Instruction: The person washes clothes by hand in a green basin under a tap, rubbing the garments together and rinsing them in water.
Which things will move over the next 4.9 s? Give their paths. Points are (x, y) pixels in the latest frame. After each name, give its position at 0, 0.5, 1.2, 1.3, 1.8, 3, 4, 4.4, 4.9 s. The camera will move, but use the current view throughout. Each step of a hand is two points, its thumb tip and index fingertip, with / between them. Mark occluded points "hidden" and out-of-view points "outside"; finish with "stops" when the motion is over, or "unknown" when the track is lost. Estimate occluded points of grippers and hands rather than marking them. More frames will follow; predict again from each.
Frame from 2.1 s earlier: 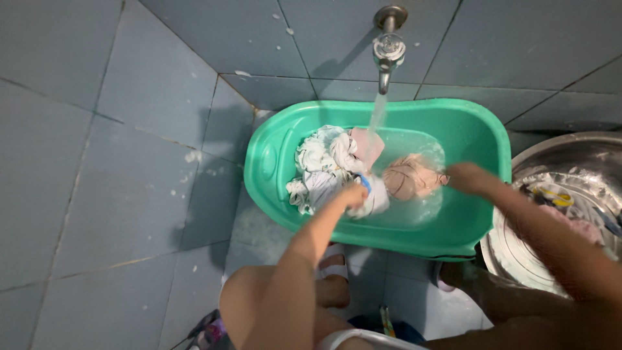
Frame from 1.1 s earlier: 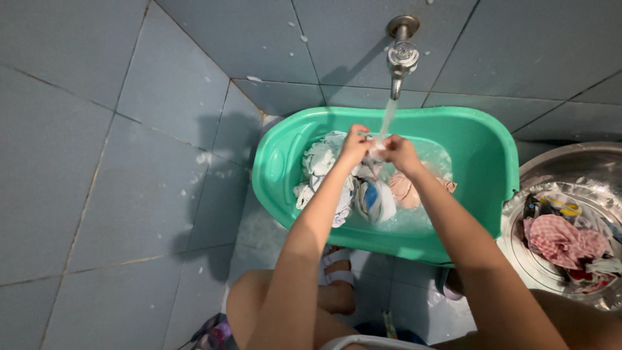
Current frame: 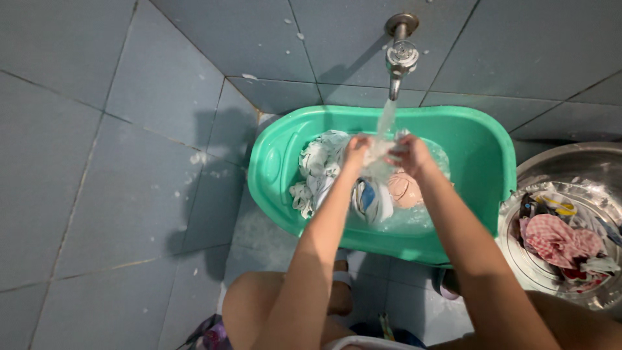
small grey-white sock: (380, 153) (392, 152) (379, 141) (377, 141) hidden (540, 282) stops
small pale white cloth: hidden hidden hidden hidden hidden (378, 154) (385, 144) (383, 143) (380, 150)
left hand: (372, 143)/(367, 139) (395, 134)/(390, 142) (387, 135)/(386, 131) (385, 137)/(383, 135) (460, 177)/(463, 165) (375, 146)/(373, 140) (382, 130)/(381, 126) (374, 150)/(373, 149) (386, 132)/(381, 136)
right hand: (399, 139)/(393, 137) (381, 143)/(373, 148) (415, 134)/(407, 139) (415, 139)/(408, 143) (389, 136)/(385, 133) (379, 150)/(391, 143) (384, 127)/(374, 128) (395, 110)/(385, 116) (382, 135)/(372, 141)

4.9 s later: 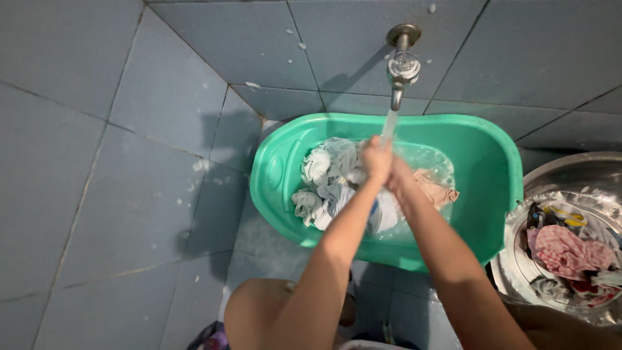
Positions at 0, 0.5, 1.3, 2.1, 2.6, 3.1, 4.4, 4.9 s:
small pale white cloth: (387, 160) (392, 165) (387, 174) (387, 172) (388, 209) (460, 219) outside outside
white underwear: (307, 205) (307, 205) (307, 205) (307, 205) (307, 205) (295, 231) (373, 158) (383, 157)
left hand: (393, 143)/(388, 147) (372, 153)/(369, 155) (390, 151)/(388, 158) (398, 153)/(390, 151) (396, 173)/(394, 184) (330, 195)/(324, 195) (384, 114)/(381, 115) (377, 109)/(375, 105)
right hand: (389, 146)/(378, 151) (407, 141)/(402, 146) (393, 160)/(386, 164) (391, 179)/(397, 164) (385, 206)/(387, 199) (471, 216)/(482, 212) (399, 125)/(398, 120) (435, 108)/(430, 112)

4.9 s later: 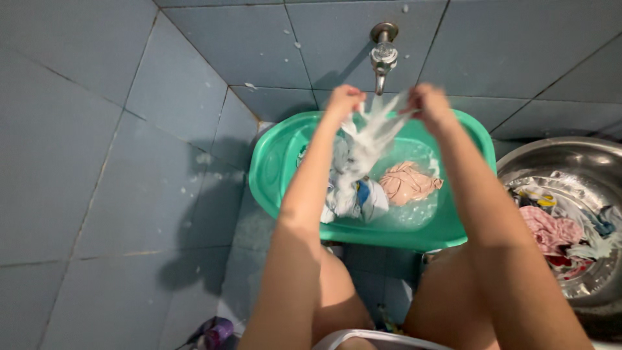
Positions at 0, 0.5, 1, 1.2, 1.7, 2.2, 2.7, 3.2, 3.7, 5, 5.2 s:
white underwear: (369, 136) (389, 120) (386, 134) (382, 131) (374, 136) (375, 125) (379, 140) (375, 143) (372, 124) (393, 112) (385, 107)
left hand: (363, 97)/(361, 95) (351, 110)/(346, 108) (393, 103)/(385, 107) (382, 104)/(376, 106) (332, 109)/(332, 109) (312, 91)/(316, 97) (383, 108)/(374, 108) (370, 111)/(365, 113) (308, 84)/(307, 84) (399, 107)/(391, 97) (389, 95)/(383, 87)
right hand: (413, 92)/(409, 96) (437, 82)/(455, 78) (390, 105)/(376, 110) (381, 107)/(370, 116) (425, 115)/(421, 103) (431, 92)/(429, 93) (378, 109)/(372, 115) (375, 114)/(373, 117) (433, 87)/(428, 90) (369, 131)/(367, 114) (382, 106)/(378, 109)

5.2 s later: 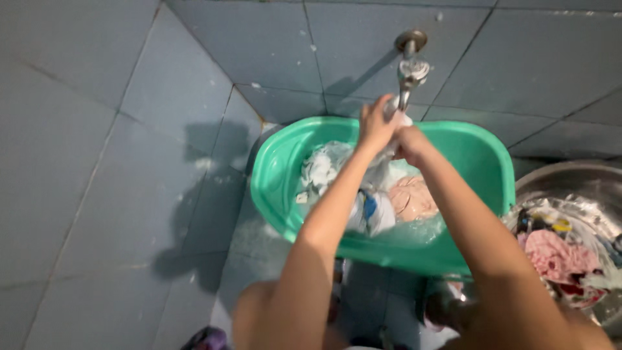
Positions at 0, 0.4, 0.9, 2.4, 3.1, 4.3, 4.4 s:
white underwear: (394, 126) (398, 140) (378, 160) (385, 167) (383, 175) (373, 170) (376, 165)
left hand: (399, 119)/(393, 110) (362, 149)/(359, 144) (390, 151)/(383, 150) (366, 156)/(364, 146) (376, 169)/(375, 158) (366, 157)/(365, 158) (367, 156)/(365, 158)
right hand: (391, 129)/(386, 131) (438, 113)/(421, 117) (382, 154)/(374, 160) (411, 159)/(410, 162) (389, 159)/(385, 153) (372, 179)/(383, 172) (383, 171)/(387, 167)

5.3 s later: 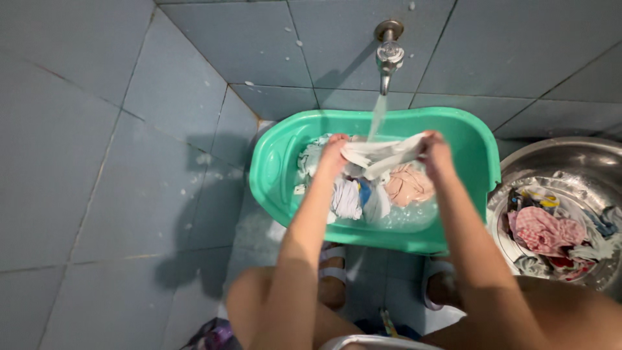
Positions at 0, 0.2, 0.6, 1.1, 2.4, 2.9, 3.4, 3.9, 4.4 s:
white underwear: (382, 154) (391, 155) (384, 149) (383, 162) (377, 149) (369, 150) (340, 137) (389, 139) (392, 149)
left hand: (349, 143)/(346, 137) (329, 138)/(335, 138) (309, 151)/(314, 136) (383, 130)/(386, 125) (319, 126)/(317, 128) (374, 119)/(371, 116) (298, 135)/(296, 130) (377, 139)/(375, 125) (400, 154)/(388, 138)
right hand: (428, 137)/(423, 134) (463, 116)/(463, 114) (460, 142)/(451, 133) (379, 122)/(378, 122) (433, 122)/(438, 123) (376, 147)/(389, 116) (368, 137)/(369, 132) (396, 141)/(392, 140) (401, 144)/(391, 143)

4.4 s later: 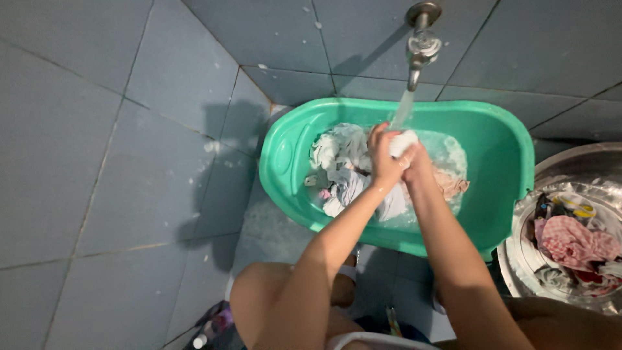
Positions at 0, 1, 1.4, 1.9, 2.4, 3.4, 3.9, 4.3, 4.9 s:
white underwear: (401, 144) (389, 236) (432, 244) (499, 255) (588, 271) stops
small white sock: hidden (307, 192) (305, 190) (301, 187) (371, 165) (390, 146) (389, 148) (396, 136) (398, 129)
left hand: (410, 149)/(397, 131) (410, 226)/(412, 225) (320, 162)/(318, 161) (310, 190)/(306, 183) (366, 142)/(362, 138) (386, 126)/(383, 124) (381, 131)/(387, 128) (398, 123)/(392, 114) (399, 117)/(394, 108)
right hand: (411, 136)/(401, 134) (373, 256)/(368, 254) (514, 218)/(518, 208) (392, 158)/(389, 152) (380, 149)/(380, 135) (390, 139)/(396, 148) (403, 127)/(402, 122) (397, 126)/(394, 119) (394, 142)/(397, 143)

